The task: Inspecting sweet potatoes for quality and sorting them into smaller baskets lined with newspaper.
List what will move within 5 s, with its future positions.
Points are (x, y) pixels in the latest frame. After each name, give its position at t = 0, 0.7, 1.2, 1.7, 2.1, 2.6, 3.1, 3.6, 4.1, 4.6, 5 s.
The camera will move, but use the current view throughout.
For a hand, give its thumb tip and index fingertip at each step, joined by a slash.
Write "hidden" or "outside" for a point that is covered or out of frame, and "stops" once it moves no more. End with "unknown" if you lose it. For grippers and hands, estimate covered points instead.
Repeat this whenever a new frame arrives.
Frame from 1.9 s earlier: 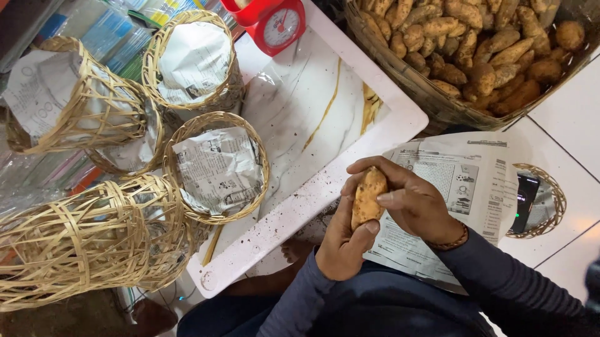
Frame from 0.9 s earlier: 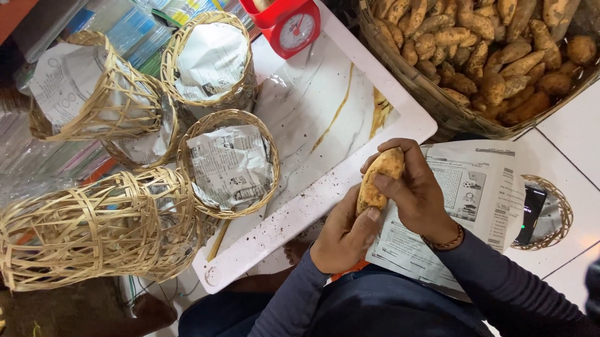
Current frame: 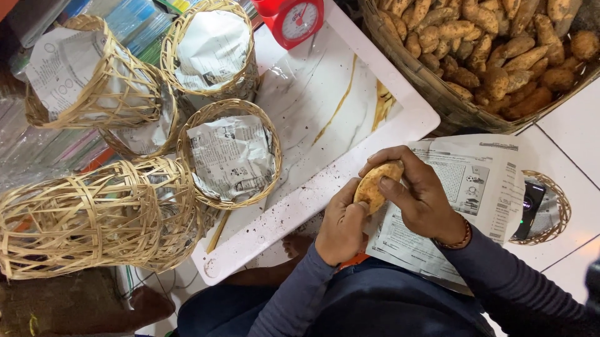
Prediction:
left hand: (362, 197)/(377, 183) (368, 204)/(386, 195) (368, 211)/(387, 193) (365, 212)/(387, 191) (367, 211)/(386, 190) (361, 205)/(380, 174) (359, 200)/(383, 185) (360, 216)/(384, 182) (360, 208)/(380, 178) (360, 212)/(380, 182) (358, 205)/(380, 182)
right hand: (382, 178)/(369, 161) (382, 183)/(370, 168) (380, 183)/(370, 167) (381, 179)/(371, 164) (383, 175)/(370, 161) (385, 182)/(374, 151) (373, 184)/(369, 152) (375, 179)/(369, 149) (375, 178)/(374, 147) (375, 184)/(377, 150) (375, 183)/(378, 151)

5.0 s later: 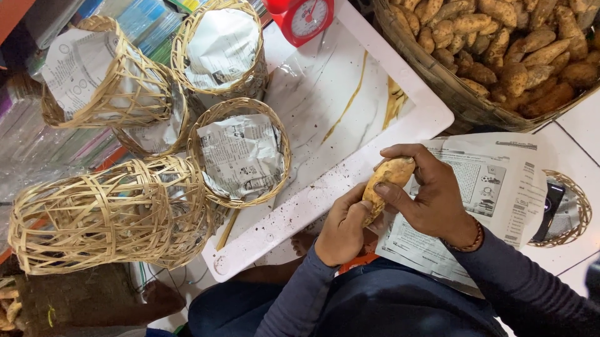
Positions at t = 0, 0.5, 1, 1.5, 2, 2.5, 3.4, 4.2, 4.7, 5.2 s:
yellow-brown sweet potato: (383, 187) (385, 186) (389, 187) (392, 188) (389, 166) (356, 191) (363, 196) (357, 195) (356, 192) (359, 188)
left hand: (368, 206)/(390, 183) (370, 206)/(392, 180) (368, 209)/(389, 180) (377, 210)/(395, 200) (367, 197)/(364, 183) (350, 182)/(363, 169) (347, 198)/(368, 167) (353, 208)/(363, 157) (348, 203)/(360, 154) (352, 213)/(363, 159)
right hand: (386, 185)/(389, 152) (386, 185)/(389, 152) (378, 189)/(386, 162) (379, 184)/(383, 164) (409, 157)/(403, 148) (356, 218)/(356, 174) (358, 219)/(372, 183) (353, 225)/(361, 183) stops

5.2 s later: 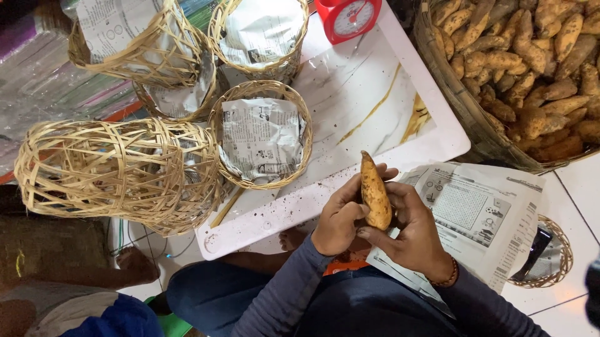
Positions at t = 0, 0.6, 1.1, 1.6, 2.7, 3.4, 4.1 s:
yellow-brown sweet potato: (374, 193) (384, 194) (380, 212) (374, 206) (350, 215) (356, 201) (365, 207)
left hand: (363, 215)/(383, 166) (384, 215)/(384, 190) (387, 227)/(393, 228) (384, 222)/(380, 215) (360, 233)/(364, 220) (343, 212)/(357, 195) (343, 195)/(361, 204)
right hand: (359, 231)/(379, 187) (374, 200)/(379, 165) (380, 196)/(374, 186) (396, 181)/(375, 178) (375, 200)/(368, 188) (522, 105)/(560, 78) (377, 205)/(371, 190)

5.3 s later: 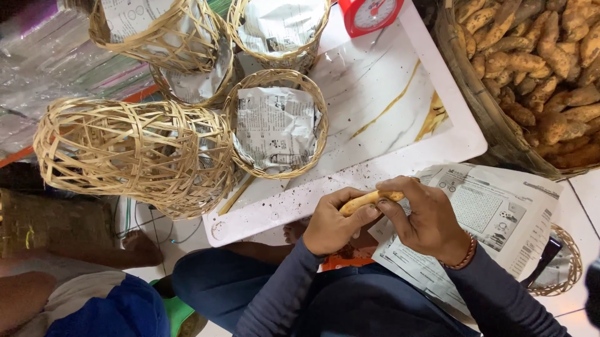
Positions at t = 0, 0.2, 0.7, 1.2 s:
right hand: (388, 200)/(380, 190) (393, 195)/(384, 186) (387, 192)/(376, 182) (382, 194)/(374, 173)

